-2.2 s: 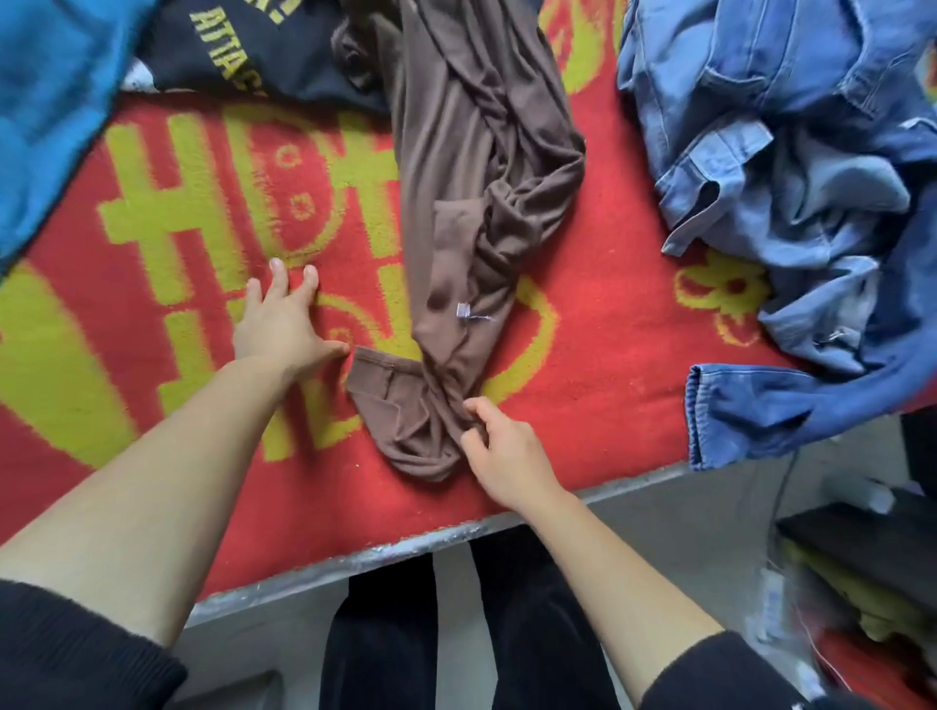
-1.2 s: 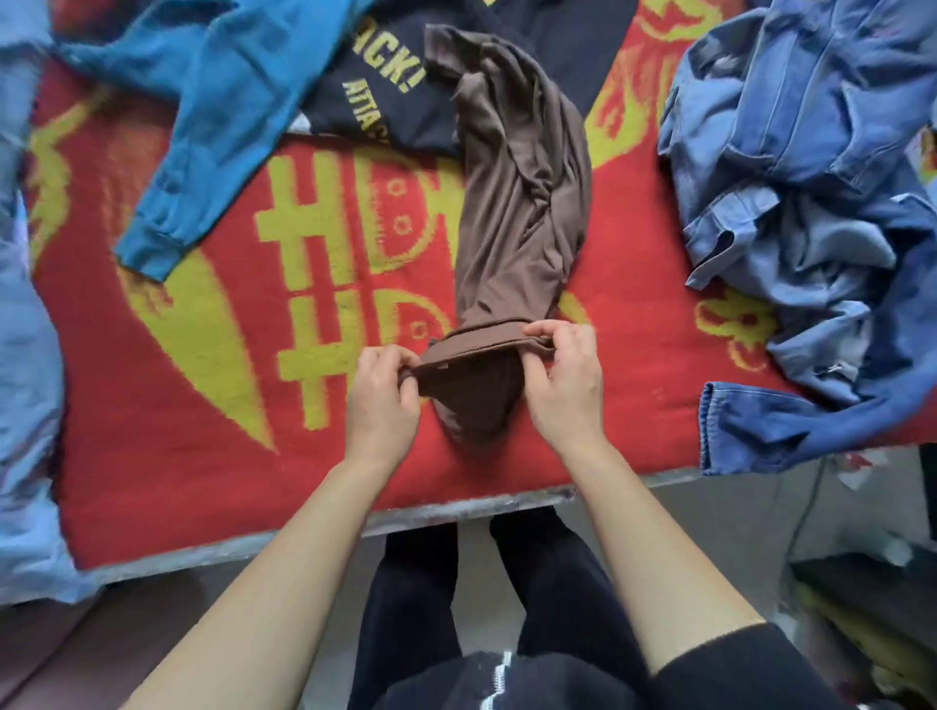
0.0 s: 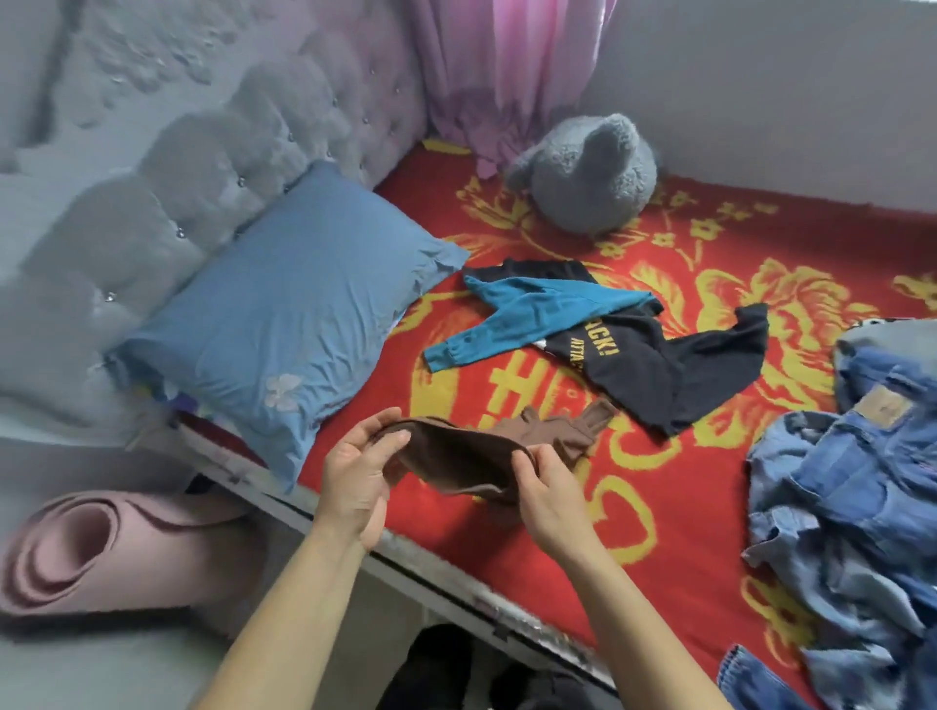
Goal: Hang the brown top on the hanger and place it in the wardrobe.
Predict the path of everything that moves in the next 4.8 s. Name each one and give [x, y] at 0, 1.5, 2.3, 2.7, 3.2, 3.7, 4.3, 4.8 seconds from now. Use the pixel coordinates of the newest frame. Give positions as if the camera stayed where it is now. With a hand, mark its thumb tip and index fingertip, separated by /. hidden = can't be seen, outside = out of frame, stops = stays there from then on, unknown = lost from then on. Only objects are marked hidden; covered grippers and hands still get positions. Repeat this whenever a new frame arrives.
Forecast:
brown top: [505, 451] hidden hidden hidden hidden hidden hidden outside

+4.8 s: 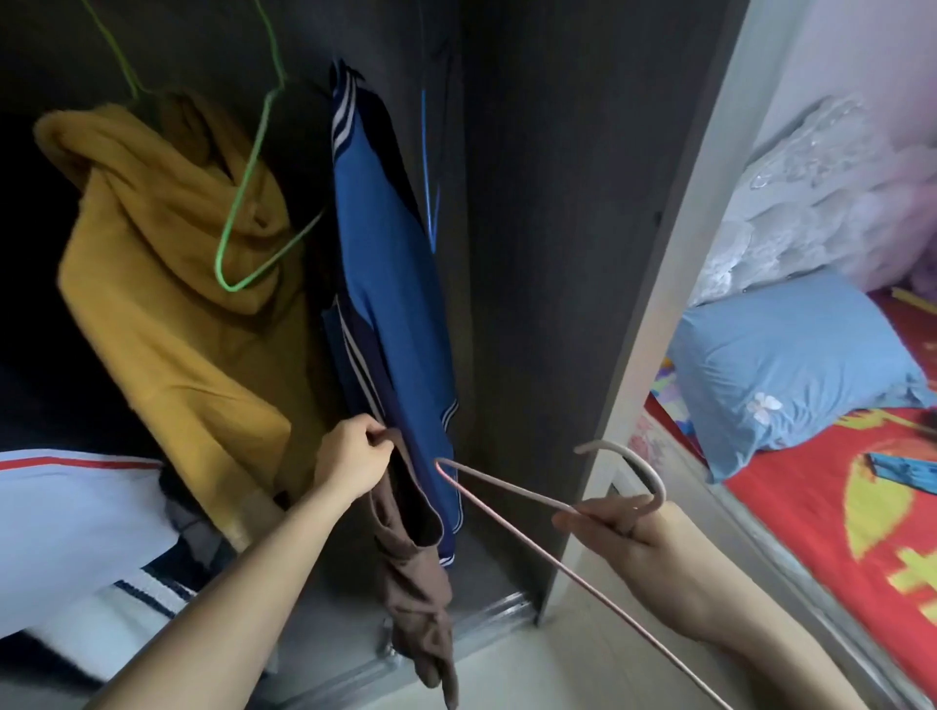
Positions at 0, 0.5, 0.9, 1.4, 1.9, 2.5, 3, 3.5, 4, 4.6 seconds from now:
brown top: [413, 571] [518, 537] [542, 527] [581, 477] [718, 672] outside outside outside outside outside
pink hanger: [600, 534] [625, 518] [638, 505] [869, 539] outside outside outside outside outside outside
left hand: [386, 440]/[385, 435] [498, 419]/[507, 400] [579, 392]/[582, 396] [585, 333]/[597, 307] [801, 545]/[831, 566] outside [869, 630]/[918, 645] outside outside/[910, 640] outside
right hand: [564, 514]/[571, 546] [584, 448]/[560, 463] [585, 418]/[568, 431] [775, 406]/[795, 456] outside outside outside outside outside outside

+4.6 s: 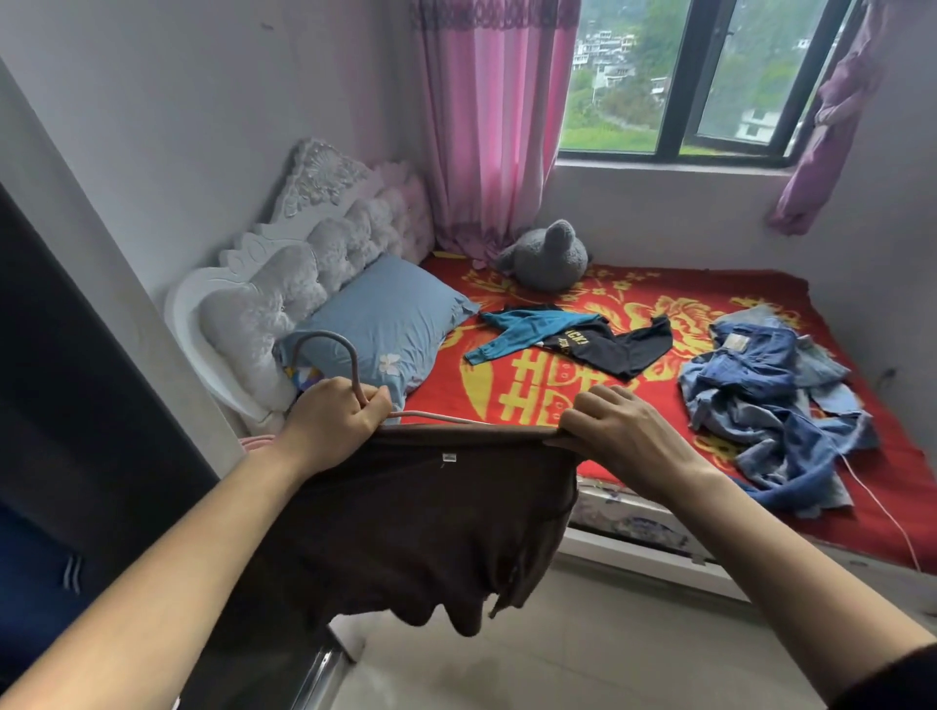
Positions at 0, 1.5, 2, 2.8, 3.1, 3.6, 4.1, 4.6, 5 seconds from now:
brown top: [432, 520] [473, 533] [437, 530] [461, 489] [430, 482] [298, 523] [113, 482] outside outside
pink hanger: [395, 416] [464, 400] [519, 431] [475, 335] [463, 331] [223, 347] outside outside outside
left hand: [389, 389]/[352, 424] [417, 418]/[428, 422] [357, 395]/[367, 389] [329, 403]/[348, 428] [285, 417]/[288, 410] [72, 416]/[76, 419] outside outside outside
right hand: [553, 430]/[573, 426] [491, 406]/[498, 413] [495, 425]/[533, 478] [465, 321]/[466, 341] [448, 319]/[456, 344] [214, 372]/[251, 403] outside outside outside

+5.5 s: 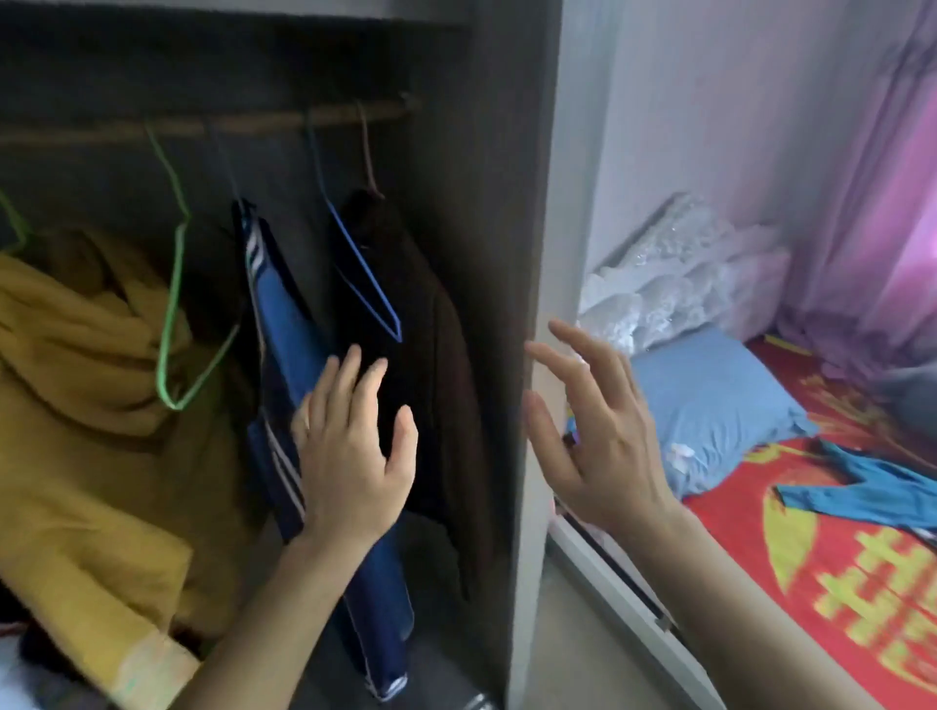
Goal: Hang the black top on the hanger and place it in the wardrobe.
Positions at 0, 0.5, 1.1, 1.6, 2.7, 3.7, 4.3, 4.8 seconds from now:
black top with teal sleeve: [871, 490] [871, 490] [871, 490] [871, 490] outside outside outside outside
left hand: [404, 409]/[382, 360] outside outside outside outside/[936, 584] outside outside outside
right hand: [534, 392]/[535, 345] outside outside outside outside outside outside outside

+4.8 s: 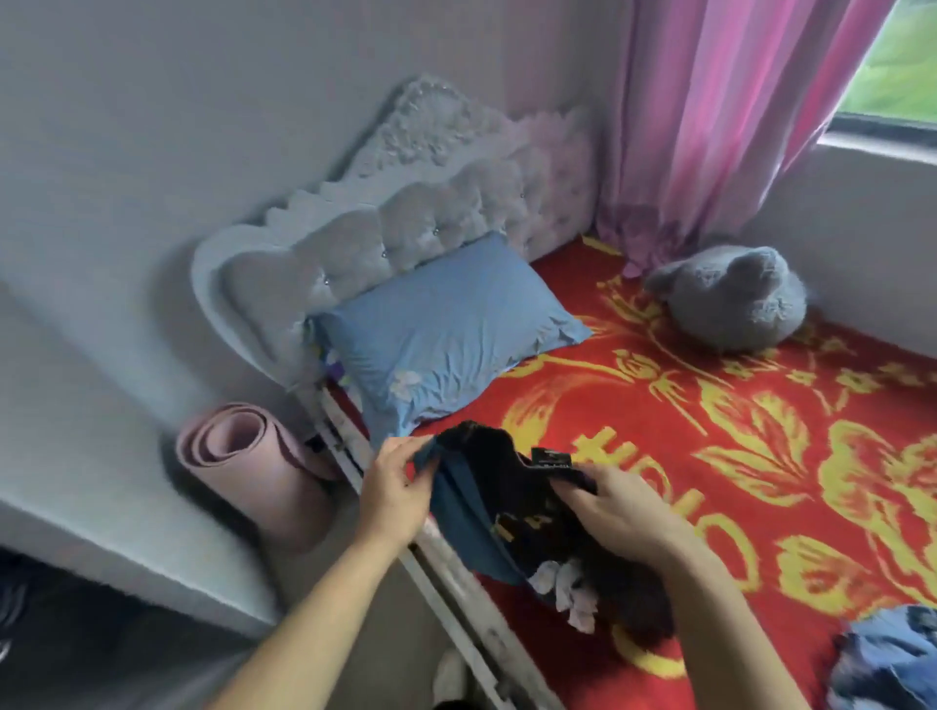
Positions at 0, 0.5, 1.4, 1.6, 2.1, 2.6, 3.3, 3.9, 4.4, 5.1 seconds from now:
black top with teal sleeve: [520, 520] [276, 665] outside outside outside outside outside outside outside outside
left hand: [434, 459]/[445, 444] [112, 698]/[150, 681] outside outside outside outside outside outside outside outside
right hand: [551, 481]/[547, 483] [200, 547]/[178, 550] outside outside outside outside outside outside outside outside

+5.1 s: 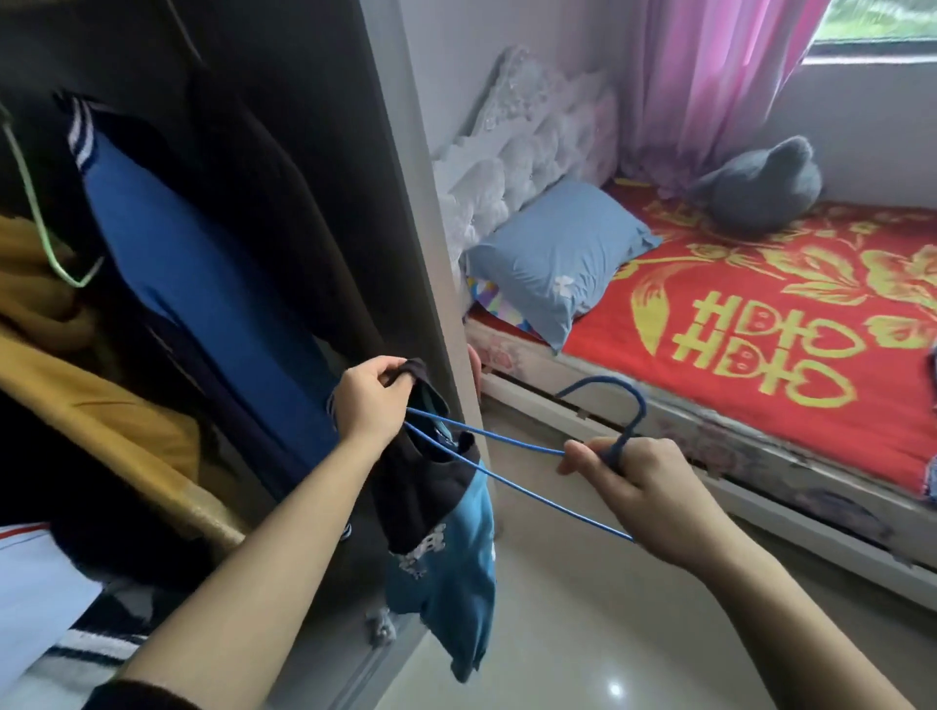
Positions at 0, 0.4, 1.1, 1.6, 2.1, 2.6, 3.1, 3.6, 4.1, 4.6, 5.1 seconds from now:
black top with teal sleeve: [436, 512] [463, 478] [466, 459] [467, 441] [453, 427] [437, 435] [516, 450] [505, 431] [403, 424] [239, 321] [235, 265]
blue hanger: [564, 468] [532, 454] [508, 371] [496, 338] [491, 303] [438, 336] [511, 320] [482, 260] [333, 234] [155, 87] [128, 101]
left hand: [410, 372]/[412, 368] [464, 371]/[475, 355] [431, 285]/[428, 309] [430, 268]/[442, 297] [468, 242]/[435, 267] [439, 305]/[427, 302] [415, 270]/[399, 307] [416, 295]/[412, 301] [300, 262]/[299, 247] [108, 118]/[41, 47] [32, 118]/outside
right hand: [571, 446]/[566, 480] [501, 412]/[505, 446] [528, 336]/[514, 357] [512, 369]/[519, 371] [519, 443]/[531, 427] [562, 354]/[576, 348] [582, 333]/[592, 340] [552, 270]/[563, 287] [341, 252]/[354, 294] [169, 114]/[172, 132] [132, 113]/[120, 116]

